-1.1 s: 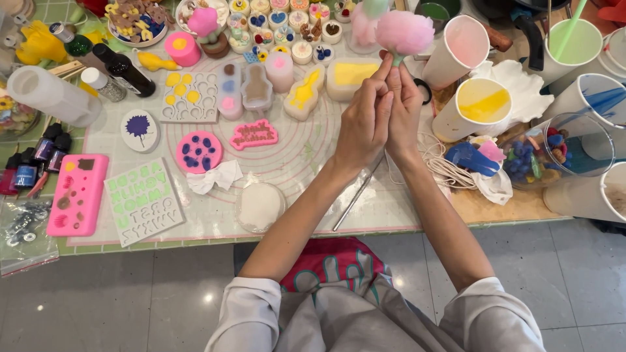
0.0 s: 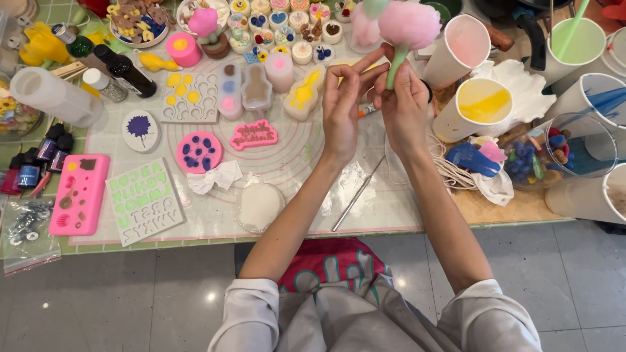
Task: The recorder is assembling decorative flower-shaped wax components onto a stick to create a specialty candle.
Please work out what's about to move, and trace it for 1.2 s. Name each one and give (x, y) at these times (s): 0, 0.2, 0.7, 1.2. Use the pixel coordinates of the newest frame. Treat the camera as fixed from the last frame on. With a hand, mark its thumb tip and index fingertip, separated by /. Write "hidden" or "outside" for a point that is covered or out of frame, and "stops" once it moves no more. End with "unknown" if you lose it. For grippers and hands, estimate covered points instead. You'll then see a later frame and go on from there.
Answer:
pink wax flower with green stem: (407, 31) (405, 30) (402, 32) (393, 35)
left hand: (351, 74)/(359, 75) (380, 86)/(377, 87) (382, 89)/(382, 85) (373, 92)/(366, 89)
right hand: (407, 65)/(384, 72) (407, 65)/(382, 57) (402, 69)/(382, 54) (389, 71)/(371, 58)

